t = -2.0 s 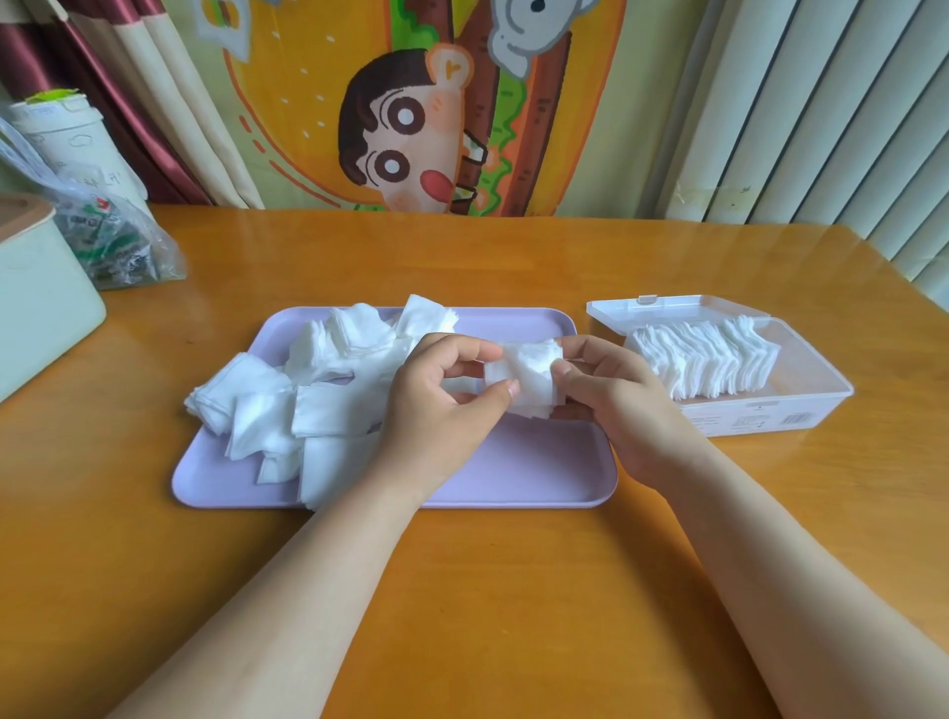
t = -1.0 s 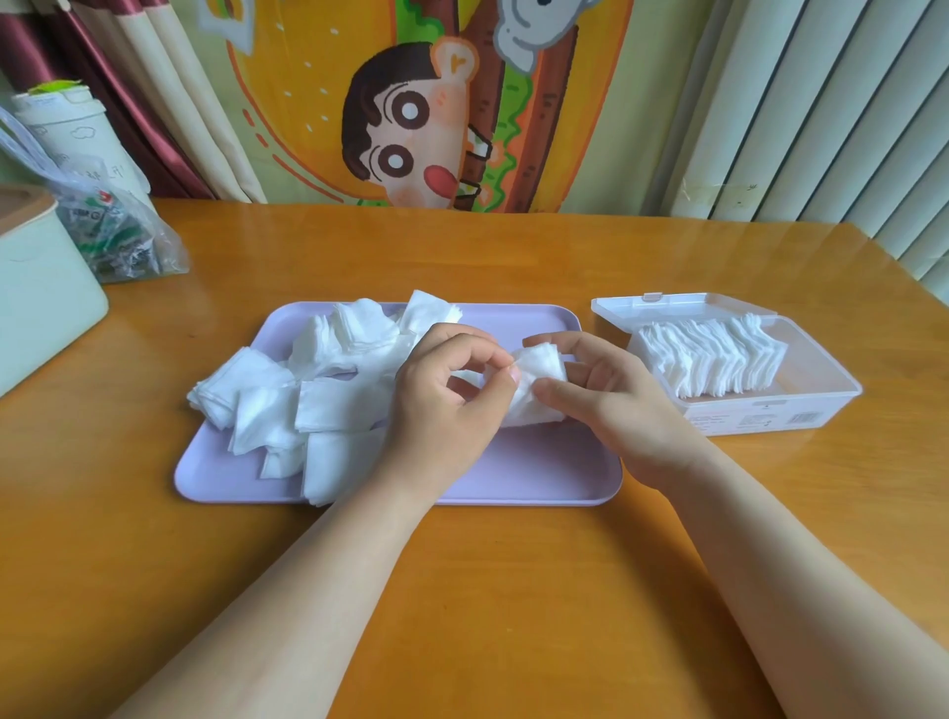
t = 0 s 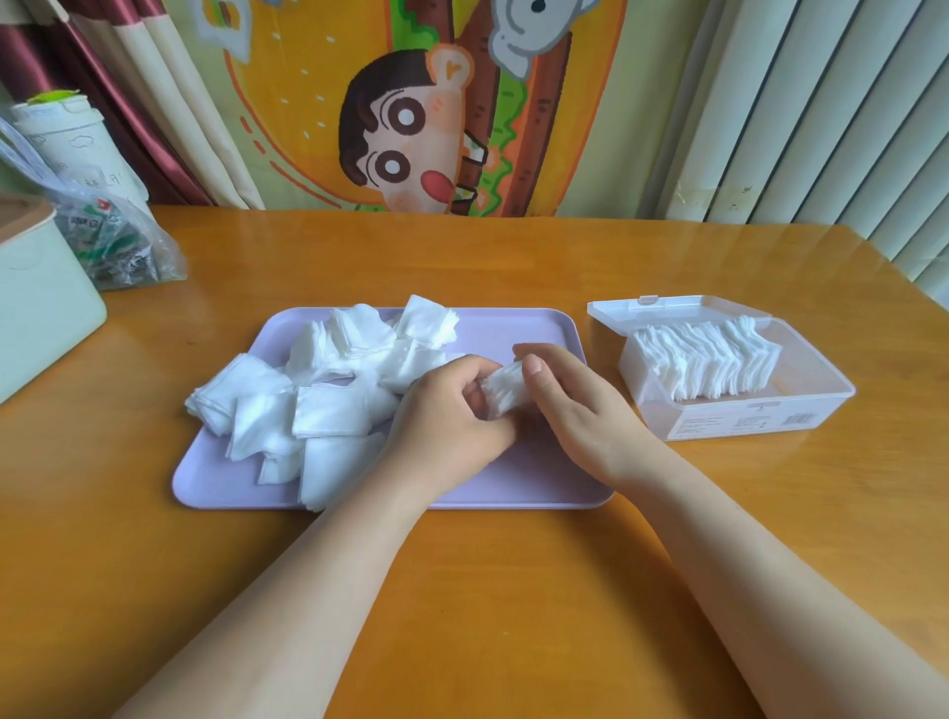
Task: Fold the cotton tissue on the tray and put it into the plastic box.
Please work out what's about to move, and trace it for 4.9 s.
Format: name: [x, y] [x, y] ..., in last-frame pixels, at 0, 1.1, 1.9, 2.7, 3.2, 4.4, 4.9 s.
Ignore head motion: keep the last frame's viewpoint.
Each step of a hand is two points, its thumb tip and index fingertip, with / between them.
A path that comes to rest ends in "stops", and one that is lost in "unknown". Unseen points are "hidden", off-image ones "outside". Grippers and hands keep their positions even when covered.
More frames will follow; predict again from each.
stack of white cotton tissues: [506, 390] [642, 315] [869, 290] [787, 316] [774, 333] hidden hidden
folded white cotton tissue: [332, 411] [332, 411] [332, 411] [332, 411] [332, 411] [332, 411] [376, 405]
pile of white cotton tissues: [319, 372] [319, 372] [319, 372] [319, 372] [319, 372] [319, 372] [367, 371]
left hand: [525, 412]/[514, 392] [664, 338]/[636, 260] [782, 326]/[784, 299] [752, 363]/[748, 365] [757, 340]/[755, 346] [663, 368]/[679, 347] [389, 428]/[354, 342]
right hand: [528, 363]/[512, 349] [648, 317]/[638, 343] [867, 290]/[891, 312] [779, 334]/[802, 324] [777, 343]/[797, 368] [697, 325]/[719, 359] [424, 416]/[442, 335]

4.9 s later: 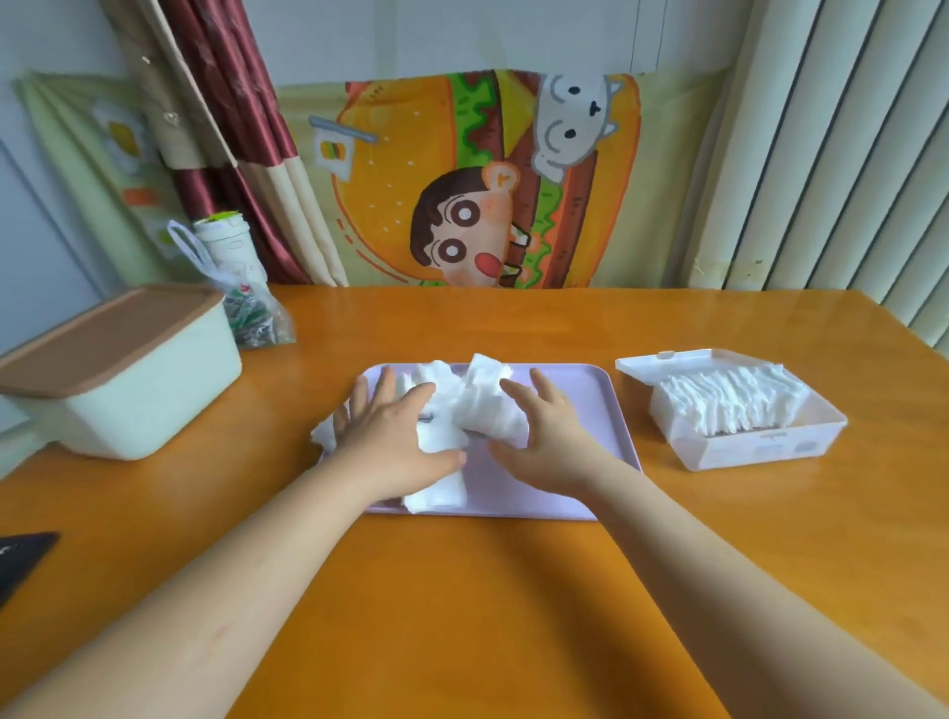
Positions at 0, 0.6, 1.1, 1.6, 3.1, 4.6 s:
flat square of white cotton tissues: [436, 491] [482, 472] [499, 462] stops
folded white cotton tissue: [460, 432] [485, 431] [498, 430] stops
pile of white cotton tissues: [437, 414] [479, 403] [516, 397] [510, 396] [496, 396] [496, 396]
left hand: [466, 452]/[437, 388] [502, 452]/[480, 403] [495, 424]/[492, 400] [470, 394]/[482, 393] [523, 422]/[537, 422] [536, 431]/[550, 429]
right hand: [491, 444]/[503, 383] [522, 434]/[517, 411] [556, 383]/[560, 375] [540, 389]/[521, 390] [562, 437]/[572, 419] [574, 437]/[587, 439]

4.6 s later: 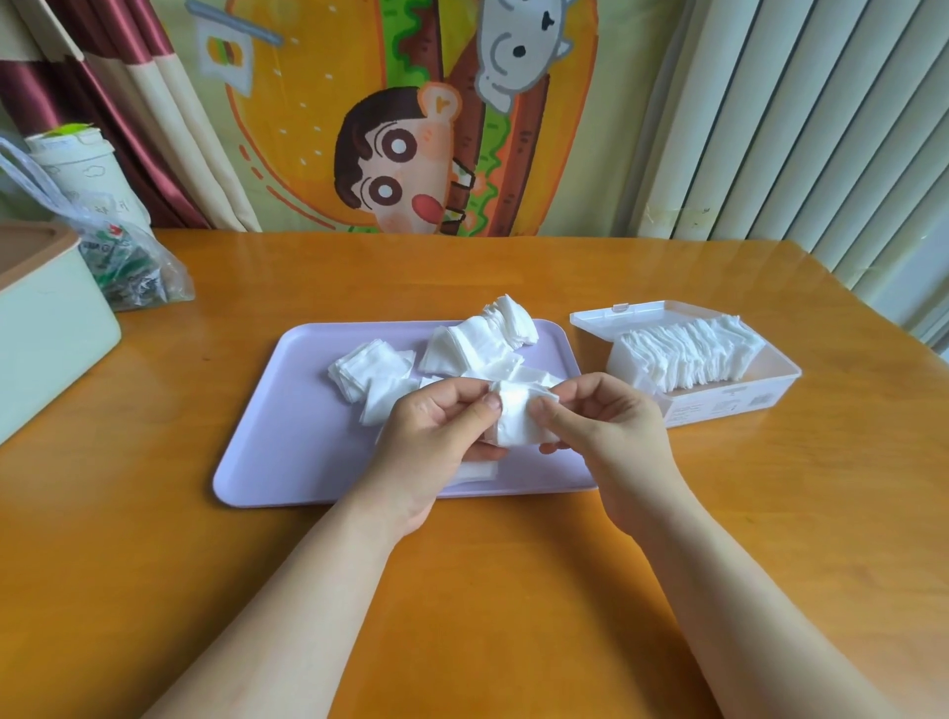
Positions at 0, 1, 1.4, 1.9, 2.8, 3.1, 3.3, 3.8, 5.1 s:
small bunch of white cotton tissues: [519, 414] [508, 423] [480, 382] [525, 424] [521, 426] [512, 428] [524, 419] [533, 414] [502, 431]
flat square of white cotton tissues: [476, 468] [476, 468] [476, 468] [476, 468] [476, 468] [476, 468] [476, 468] [459, 470] [488, 452]
left hand: [494, 400]/[510, 396] [515, 419]/[517, 406] [467, 376]/[478, 371] [507, 415]/[504, 402] [502, 417]/[507, 371] [473, 402]/[480, 375] [458, 436]/[447, 403] [471, 467]/[461, 440] [506, 465]/[489, 398]
right hand: [538, 404]/[552, 406] [523, 425]/[503, 393] [566, 403]/[565, 402] [542, 413]/[543, 392] [534, 419]/[520, 387] [530, 418]/[519, 392] [537, 413]/[538, 377] [550, 405]/[546, 379] [532, 457]/[504, 395]

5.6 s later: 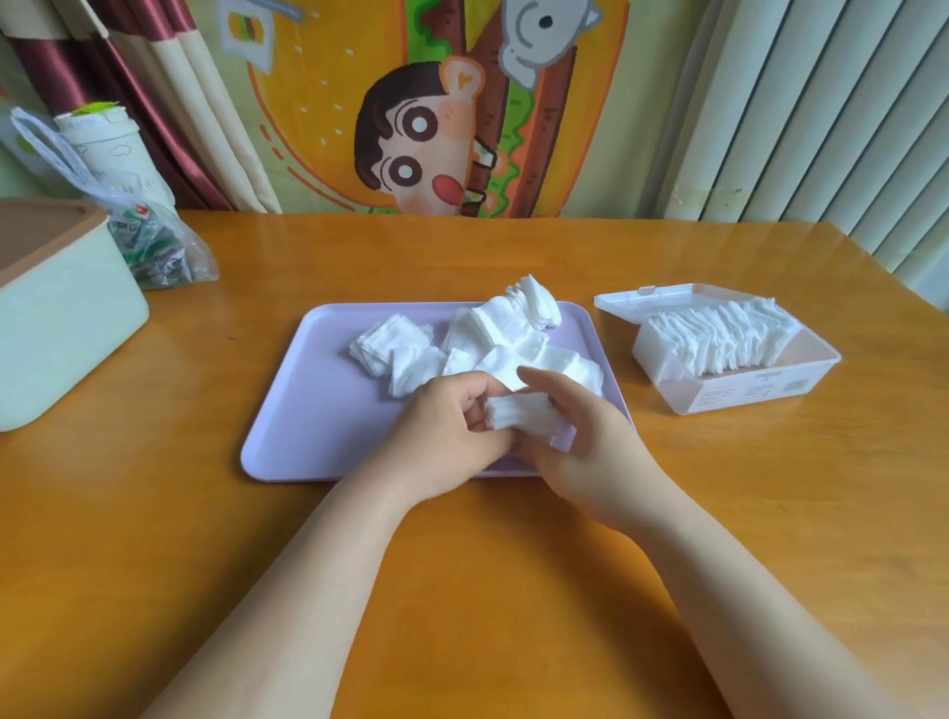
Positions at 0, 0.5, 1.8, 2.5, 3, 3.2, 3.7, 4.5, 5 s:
small bunch of white cotton tissues: [526, 417] [549, 392] [583, 373] [541, 392] [541, 399] [522, 409] [552, 396] [551, 397] [549, 388]
folded white cotton tissue: hidden [465, 372] [527, 377] [526, 392] hidden hidden hidden hidden hidden
thick wad of white cotton tissues: [503, 366] [503, 366] hidden hidden hidden hidden [480, 386] [482, 375] [520, 413]
left hand: [513, 432]/[519, 416] [471, 381]/[452, 368] [518, 386]/[515, 361] [535, 396]/[518, 399] [528, 413]/[531, 391] [490, 397]/[503, 375] [468, 385]/[457, 373] [482, 381]/[481, 369] [508, 422]/[520, 400]
right hand: [523, 437]/[521, 374] [553, 401]/[558, 358] [581, 383]/[598, 350] [558, 398]/[559, 366] [561, 418]/[538, 357] [546, 419]/[527, 361] [564, 405]/[562, 354] [550, 400]/[570, 350] [560, 414]/[560, 367]

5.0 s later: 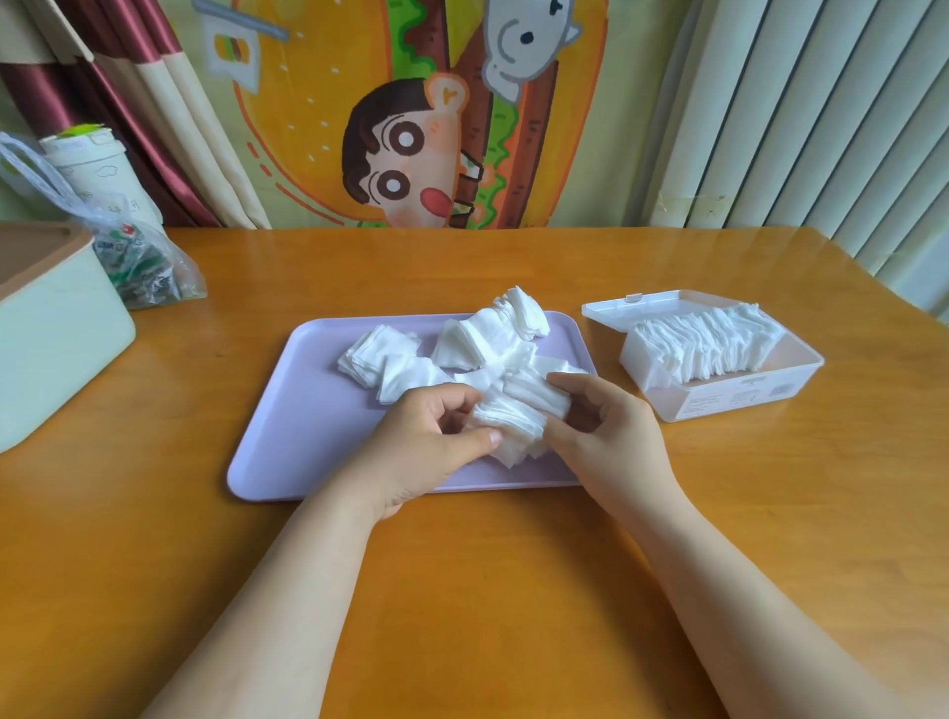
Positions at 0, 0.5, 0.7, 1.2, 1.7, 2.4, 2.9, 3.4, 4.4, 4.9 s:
small bunch of white cotton tissues: [537, 399] [518, 409] [525, 416] [519, 415] [515, 410] [562, 376] [633, 323] [737, 329] [694, 372] [690, 369]
left hand: [496, 435]/[507, 412] [508, 426]/[488, 410] [504, 434]/[492, 402] [530, 450]/[523, 416] [525, 426]/[502, 395] [585, 422]/[564, 320] [649, 353]/[630, 329] [676, 354]/[661, 324] [681, 368]/[668, 342] [639, 369]/[645, 368]
right hand: [548, 425]/[547, 378] [518, 418]/[535, 374] [532, 435]/[530, 378] [517, 388]/[521, 361] [530, 437]/[524, 362] [536, 377]/[550, 383] [599, 337]/[626, 359] [717, 322]/[763, 338] [689, 350]/[699, 366] [650, 319]/[657, 316]

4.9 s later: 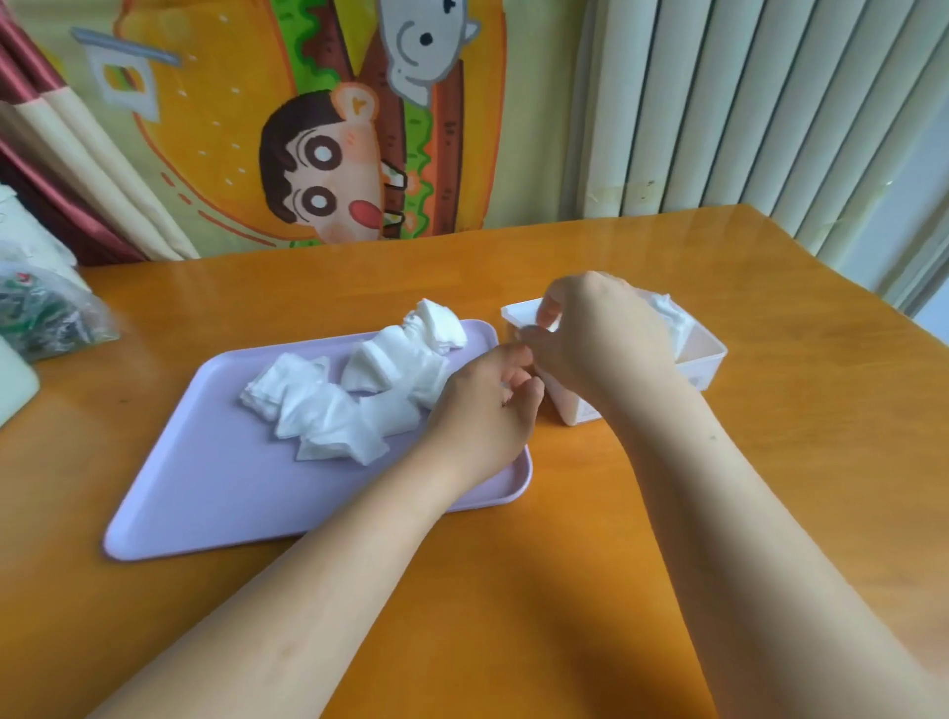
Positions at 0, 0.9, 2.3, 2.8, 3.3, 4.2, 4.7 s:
loose white cotton tissue: [341, 434] [358, 421] [350, 417] [368, 441] [368, 438] [363, 443] [379, 433]
left hand: [533, 379]/[539, 377] [357, 420]/[364, 414] [326, 416]/[319, 372] [361, 442]/[349, 390] [366, 439]/[345, 381] [342, 425]/[347, 416] [297, 411]/[302, 391]
right hand: [539, 326]/[549, 321] [377, 458]/[371, 399] [393, 405]/[391, 426] [394, 426]/[380, 448] [370, 443]/[384, 448] [394, 431]/[377, 404] [396, 416]/[390, 396]

